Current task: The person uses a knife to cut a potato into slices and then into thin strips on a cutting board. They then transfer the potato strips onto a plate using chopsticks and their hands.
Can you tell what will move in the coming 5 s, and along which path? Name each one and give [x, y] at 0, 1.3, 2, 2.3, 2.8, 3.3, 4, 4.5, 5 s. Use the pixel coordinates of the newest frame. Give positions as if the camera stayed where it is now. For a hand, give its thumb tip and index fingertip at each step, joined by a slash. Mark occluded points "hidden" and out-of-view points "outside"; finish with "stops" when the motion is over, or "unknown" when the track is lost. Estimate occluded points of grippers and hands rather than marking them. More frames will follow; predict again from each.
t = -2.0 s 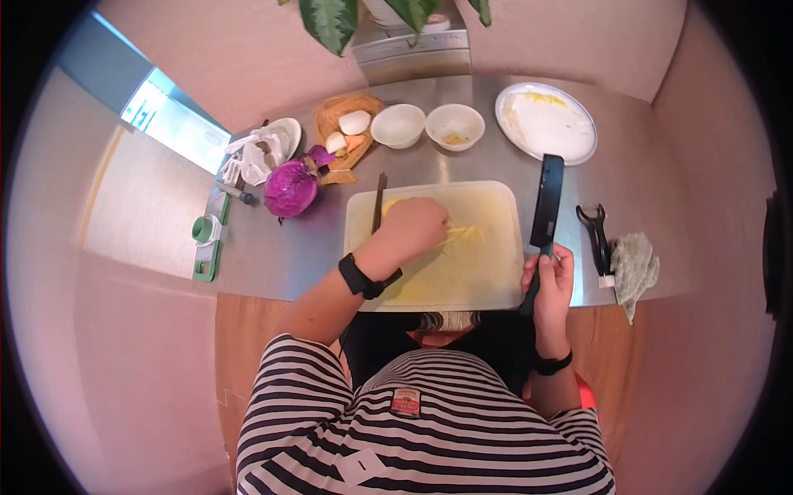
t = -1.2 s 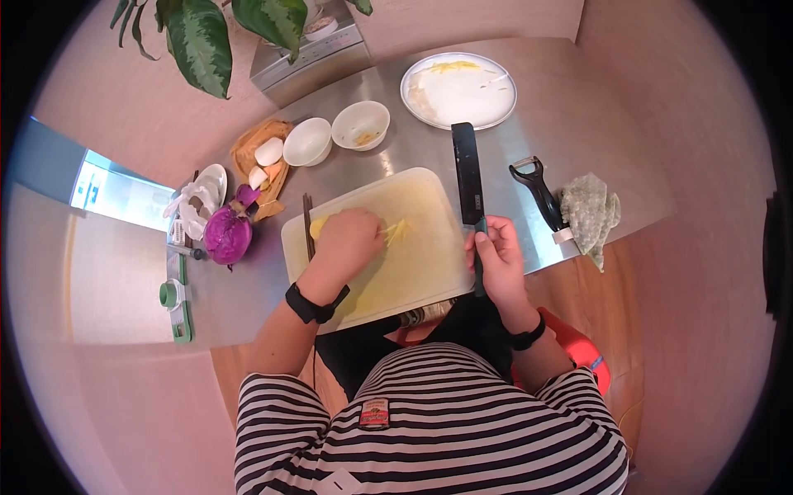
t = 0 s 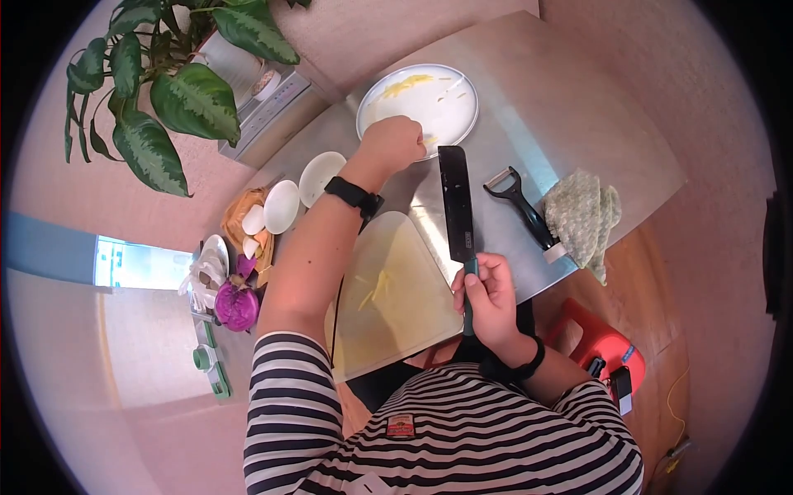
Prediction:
bunch of thin potato strips: [429, 142] [440, 135] [451, 134] [432, 136] stops
left hand: [416, 149]/[411, 147] [435, 134]/[431, 134] [446, 131]/[438, 130] [424, 141]/[422, 139] [345, 282]/[342, 278] [357, 295]/[353, 292] [359, 290]/[354, 289] [362, 300]/[355, 296] [371, 282]/[361, 280]
right hand: [469, 276]/[472, 256] [466, 278]/[470, 260] [466, 278]/[471, 260] [462, 277]/[466, 262] [460, 275]/[465, 258] [462, 274]/[465, 260] [458, 277]/[460, 261] stops

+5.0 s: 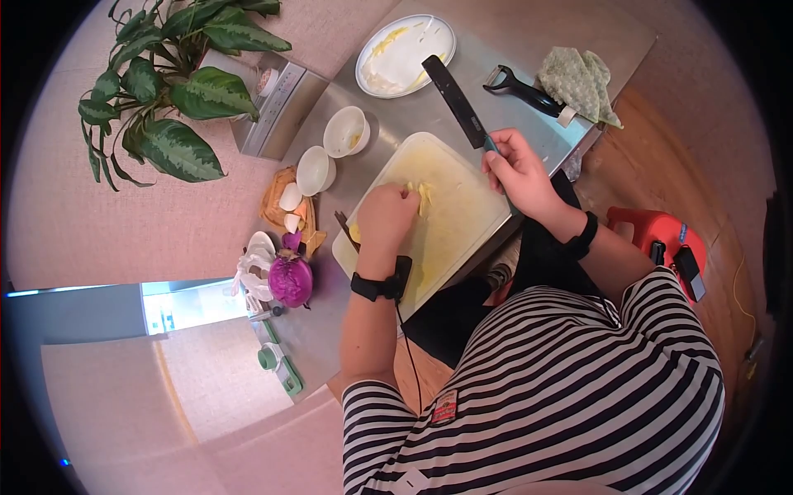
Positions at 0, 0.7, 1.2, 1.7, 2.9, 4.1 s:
black kitchen knife with teal handle: [468, 123] [468, 124] [481, 111] [483, 112] [475, 114] [475, 117]
bunch of thin potato strips: [423, 197] [423, 185] [414, 152] [420, 71] [436, 69] [422, 76]
left hand: [412, 195]/[403, 201] [422, 192]/[415, 190] [412, 145]/[405, 146] [414, 68]/[407, 68] [437, 57]/[435, 56] [383, 101]/[386, 97]
right hand: [487, 156]/[483, 144] [486, 159]/[483, 146] [497, 151]/[496, 138] [498, 153]/[498, 136] [495, 158]/[494, 140] [494, 157]/[493, 140]

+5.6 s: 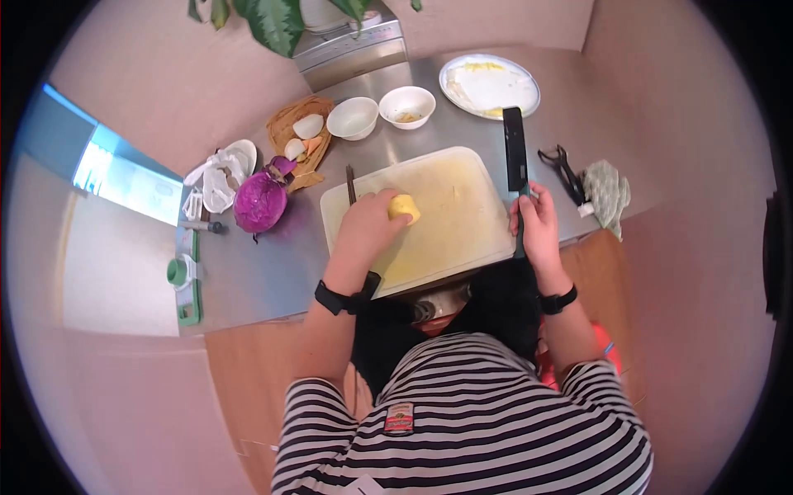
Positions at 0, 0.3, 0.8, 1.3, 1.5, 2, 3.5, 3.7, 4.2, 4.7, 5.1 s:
black kitchen knife with teal handle: [517, 171] [483, 185] [445, 210] [447, 211] [447, 210] [436, 216] [428, 212] [440, 212] stops
peeled potato chunk: [403, 209] [414, 217] [418, 221] [407, 214] [403, 213] [404, 217] [413, 226] [416, 229] stops
left hand: [407, 220]/[396, 197] [420, 233]/[407, 206] [423, 237]/[414, 206] [414, 221]/[401, 203] [403, 211]/[394, 196] [404, 222]/[395, 203] [420, 238]/[403, 218] [424, 238]/[407, 217] [422, 231]/[409, 213] [426, 229]/[416, 214] [424, 232]/[416, 218]
right hand: [521, 197]/[522, 184] [498, 216]/[497, 196] [461, 242]/[455, 223] [463, 242]/[458, 221] [465, 243]/[458, 224] [457, 252]/[449, 230] [448, 246]/[439, 225] [457, 248]/[447, 225] [459, 252]/[453, 227] [459, 254]/[454, 228] [464, 259]/[457, 233]

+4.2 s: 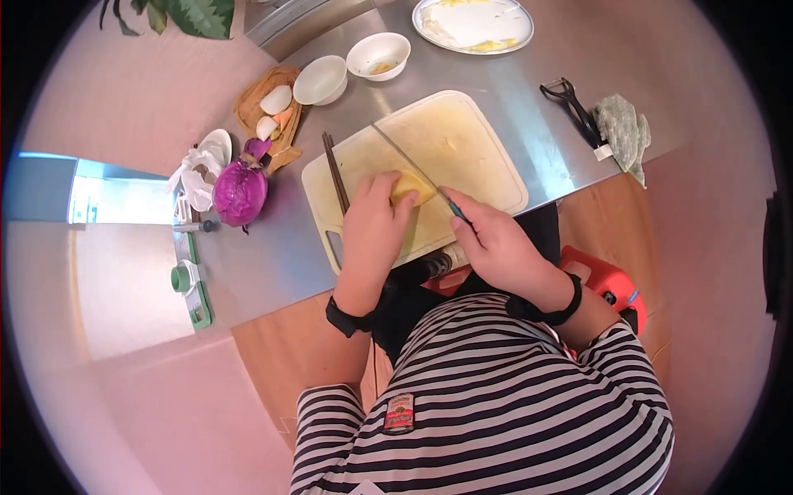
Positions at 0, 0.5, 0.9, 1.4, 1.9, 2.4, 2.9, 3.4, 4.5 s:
black kitchen knife with teal handle: [424, 177] [421, 173] [423, 179] [431, 179] [428, 175] [444, 183] [448, 189] [430, 185] [442, 188]
peeled potato chunk: [413, 188] [415, 189] [413, 190] [413, 193] [414, 194] [418, 191] [420, 190] [413, 194] [362, 160]
left hand: [412, 197]/[394, 178] [416, 194]/[403, 179] [416, 197]/[405, 182] [414, 199]/[406, 183] [416, 199]/[408, 179] [418, 198]/[406, 180] [415, 199]/[409, 179] [415, 207]/[407, 178] [354, 158]/[359, 140]
right hand: [456, 220]/[447, 190] [457, 223]/[448, 192] [464, 227]/[452, 196] [465, 226]/[456, 200] [463, 221]/[452, 198] [469, 219]/[456, 195] [473, 217]/[457, 206] [463, 226]/[455, 201] [473, 235]/[460, 200]

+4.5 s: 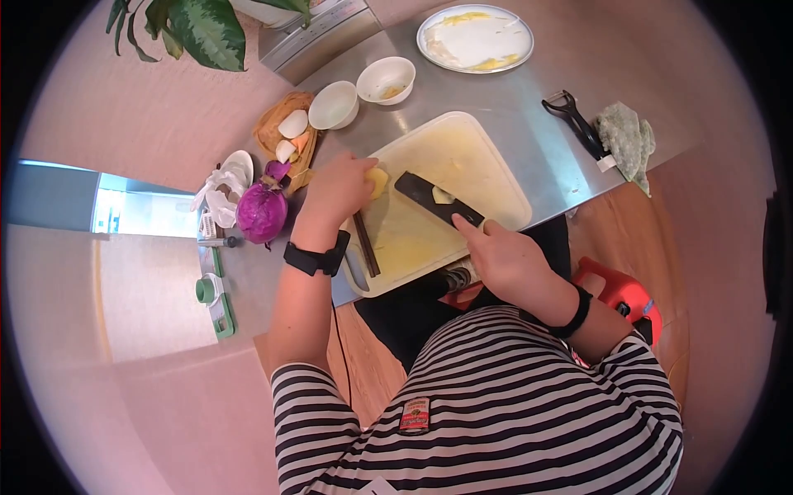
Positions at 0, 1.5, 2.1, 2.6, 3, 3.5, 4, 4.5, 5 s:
black kitchen knife with teal handle: [447, 208] [451, 200] [431, 199] [427, 188] [417, 185] [421, 191] stops
thin potato slice: [442, 196] [428, 185] [430, 181] [433, 184] [431, 185] [433, 186] [433, 186] [431, 183] hidden
left hand: [366, 181]/[371, 164] [419, 190]/[414, 188] [424, 193]/[419, 187] [425, 192]/[418, 187] [419, 188]/[417, 186] [424, 189]/[418, 191] stops
right hand: [477, 252]/[464, 218] [480, 230]/[473, 202] [454, 225]/[448, 198] [445, 214]/[444, 192] [435, 211]/[435, 186] [438, 218]/[438, 192] stops

